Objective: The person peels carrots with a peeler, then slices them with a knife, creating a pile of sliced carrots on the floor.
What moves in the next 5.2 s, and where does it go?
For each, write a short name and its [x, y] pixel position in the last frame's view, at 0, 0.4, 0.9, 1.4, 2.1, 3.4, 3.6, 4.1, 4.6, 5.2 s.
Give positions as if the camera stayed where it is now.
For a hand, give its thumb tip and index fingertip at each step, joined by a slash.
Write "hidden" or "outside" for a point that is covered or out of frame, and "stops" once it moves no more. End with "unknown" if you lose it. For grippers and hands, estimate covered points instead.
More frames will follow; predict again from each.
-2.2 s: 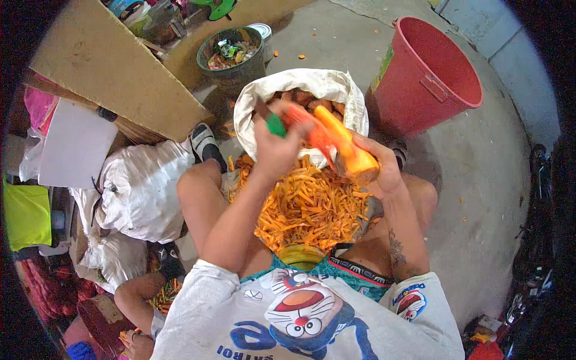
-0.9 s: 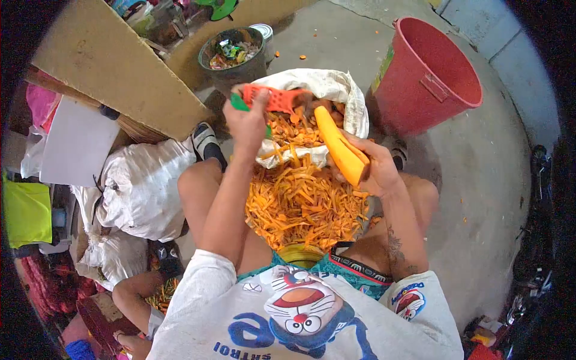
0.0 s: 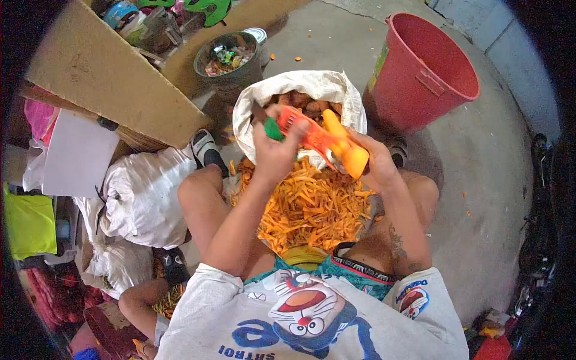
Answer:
red-orange plastic peeler: [308, 133] [275, 107] [323, 148] [286, 116] [307, 135] [261, 103] [318, 152] [283, 117] [262, 105] [294, 136]
green-handled knife: [271, 128] [240, 109] [290, 145] [248, 116] [271, 131] [226, 111] [281, 142] [245, 118] [226, 113] [277, 104]
long carrot: [345, 144] [343, 149] [346, 142] [344, 153] [341, 148] [335, 145] [342, 141] [340, 152] [339, 143] [354, 132]
left hand: [305, 121]/[297, 120] [267, 96]/[262, 100] [328, 138]/[317, 132] [284, 109]/[276, 107] [308, 130]/[301, 122] [256, 98]/[249, 99] [309, 135]/[299, 126] [280, 110]/[272, 109] [255, 98]/[249, 97] [286, 107]/[275, 108]
right hand: [353, 131]/[332, 129] [352, 139]/[329, 136] [353, 131]/[331, 126] [351, 139]/[329, 136] [352, 136]/[332, 135] [351, 139]/[332, 134] [354, 131]/[334, 124] [350, 144]/[328, 136] [351, 141]/[329, 133] [360, 133]/[351, 130]

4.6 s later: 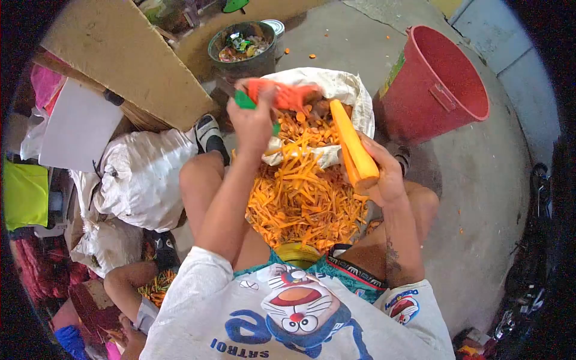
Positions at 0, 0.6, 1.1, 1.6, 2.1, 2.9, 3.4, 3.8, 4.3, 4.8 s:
red-orange plastic peeler: [281, 95] [305, 131] [315, 116] stops
green-handled knife: [243, 99] [294, 97] [317, 144] [316, 148] [317, 132] [325, 153] [297, 123] [286, 116] [322, 141] [338, 171]
long carrot: [354, 144] [369, 136] [343, 140] [334, 137] [358, 132] [361, 120] [357, 134] [357, 138] [351, 144] [356, 139]
left hand: [275, 87]/[269, 86] [303, 101]/[291, 101] [342, 149]/[313, 156] [335, 155]/[309, 157] [351, 165]/[312, 141] [350, 161]/[326, 155] [332, 151]/[298, 131] [323, 146]/[292, 126] [349, 181]/[319, 148] [359, 181]/[336, 174]
right hand: [366, 144]/[344, 133] [374, 137]/[365, 133] [345, 153]/[353, 130] [339, 151]/[346, 129] [379, 127]/[362, 119] [380, 124]/[377, 117] [372, 121]/[359, 115] [369, 123]/[353, 119] [361, 134]/[341, 129] [366, 126]/[349, 121]

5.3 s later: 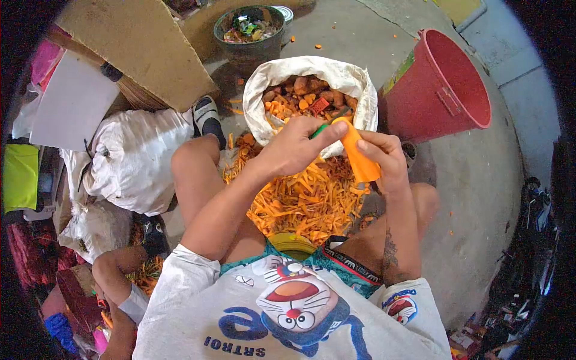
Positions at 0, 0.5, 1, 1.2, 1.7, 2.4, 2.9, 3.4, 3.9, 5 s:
red-orange plastic peeler: [320, 105] [320, 105] [320, 105] [320, 105] [314, 102] [220, 49] [210, 52] [240, 44] [339, 96] [337, 88]
green-handled knife: [323, 130] [324, 142] [291, 39] [282, 27] [252, 56] [214, 35] [206, 38] [214, 30] [313, 65] [304, 67]
long carrot: [358, 151] [354, 153] [474, 55] hidden hidden hidden hidden hidden hidden hidden
short thick carrot: hidden hidden hidden hidden hidden hidden hidden [331, 77] [361, 124] [372, 126]
left hand: [340, 127]/[314, 148] [342, 143]/[313, 159] [315, 44]/[285, 56] [292, 35]/[280, 45] [251, 63]/[243, 64] [217, 44]/[213, 39] [210, 47]/[204, 40] [237, 37]/[231, 36] [342, 85]/[334, 83] [334, 75]/[326, 73]
right hand: [361, 143]/[348, 138] [351, 153]/[349, 135] [468, 63]/[448, 53] [352, 78]/[343, 79] [308, 109]/[324, 114] [277, 95]/[275, 87] [286, 110]/[279, 100] [335, 75]/[329, 68] [372, 108]/[353, 101] [385, 112]/[360, 106]

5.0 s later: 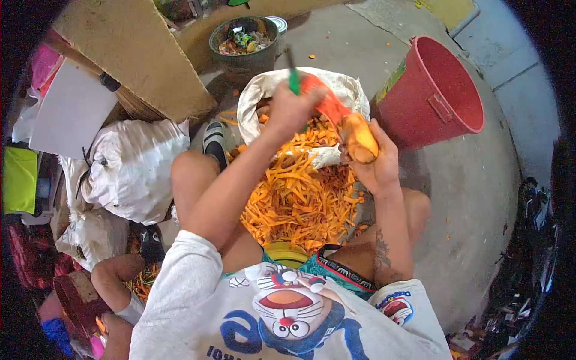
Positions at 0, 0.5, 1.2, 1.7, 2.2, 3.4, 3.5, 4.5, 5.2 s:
red-orange plastic peeler: [326, 101] [321, 96] [316, 90] [342, 113] [332, 100] [332, 103] [341, 115] [337, 104] [318, 94]
green-handled knife: [294, 81] [286, 73] [279, 72] [305, 88] [291, 79] [288, 80] [298, 86] [293, 82] [279, 77]
short thick carrot: [360, 138] [359, 143] [357, 143] [364, 143] [361, 144] [359, 124] [355, 126] [364, 142] [360, 144]
left hand: [323, 89]/[315, 87] [320, 86]/[314, 85] [313, 79]/[308, 78] [333, 97]/[328, 94] [325, 83]/[322, 84] [322, 84]/[319, 88] [329, 95]/[326, 98] [325, 87]/[321, 85] [309, 78]/[304, 80]
right hand: [372, 123]/[348, 118] [374, 127]/[354, 119] [369, 127]/[355, 120] [376, 124]/[353, 121] [372, 127]/[348, 125] [383, 122]/[364, 119] [377, 119]/[356, 119] stops

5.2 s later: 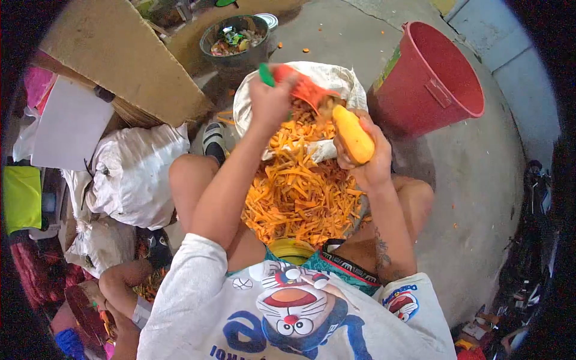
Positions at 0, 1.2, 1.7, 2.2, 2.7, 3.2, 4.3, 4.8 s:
red-orange plastic peeler: [301, 87] [297, 86] [329, 115] [314, 154] [311, 131] [308, 107] [315, 102] [307, 122]
green-handled knife: [265, 74] [258, 78] [293, 94] [330, 120] [337, 127] [291, 89] [284, 87] [326, 121]
left hand: [296, 72]/[291, 75] [287, 71]/[285, 74] [321, 93]/[314, 89] [313, 132]/[312, 119] [318, 137]/[314, 128] [301, 94]/[294, 90] [313, 94]/[302, 89] [311, 133]/[307, 121]
right hand: [368, 119]/[347, 114] [369, 118]/[342, 116] [370, 113]/[346, 109] [370, 117]/[350, 117] [365, 122]/[349, 125] [367, 116]/[348, 121] [361, 116]/[339, 121] [370, 120]/[350, 121]

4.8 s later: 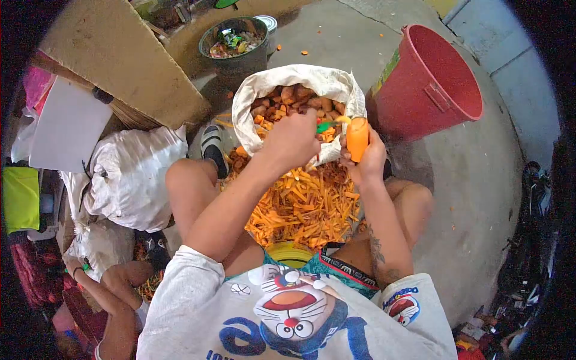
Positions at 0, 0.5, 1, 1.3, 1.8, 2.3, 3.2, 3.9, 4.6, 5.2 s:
red-orange plastic peeler: [307, 127] [300, 144] [293, 158] [242, 103] [193, 75] [195, 73] [317, 150] [320, 96] [308, 94] [326, 106]
green-handled knife: [326, 126] [337, 139] [307, 121] [232, 79] [174, 68] [178, 64] [330, 110] [281, 78] [270, 77] [284, 77]
short thick carrot: [357, 139] [352, 143] [347, 141] [442, 67] hidden hidden hidden hidden hidden hidden
small carrot: hidden hidden hidden hidden hidden hidden [349, 112] [352, 128] [344, 128] [353, 139]
left hand: [311, 138]/[307, 125] [319, 144]/[314, 135] [298, 139]/[294, 134] [237, 84]/[230, 79] [185, 67]/[181, 69] [187, 67]/[183, 67] [316, 126]/[312, 114] [314, 82]/[307, 85] [304, 76]/[303, 79] [321, 87]/[318, 86]
right hand: [370, 124]/[350, 126] [359, 130]/[344, 130] [362, 130]/[348, 131] [445, 73]/[432, 60] [271, 104]/[270, 107] [255, 116]/[261, 110] [352, 114]/[352, 107] [366, 117]/[355, 101] [358, 148]/[350, 106] [356, 163]/[355, 114]

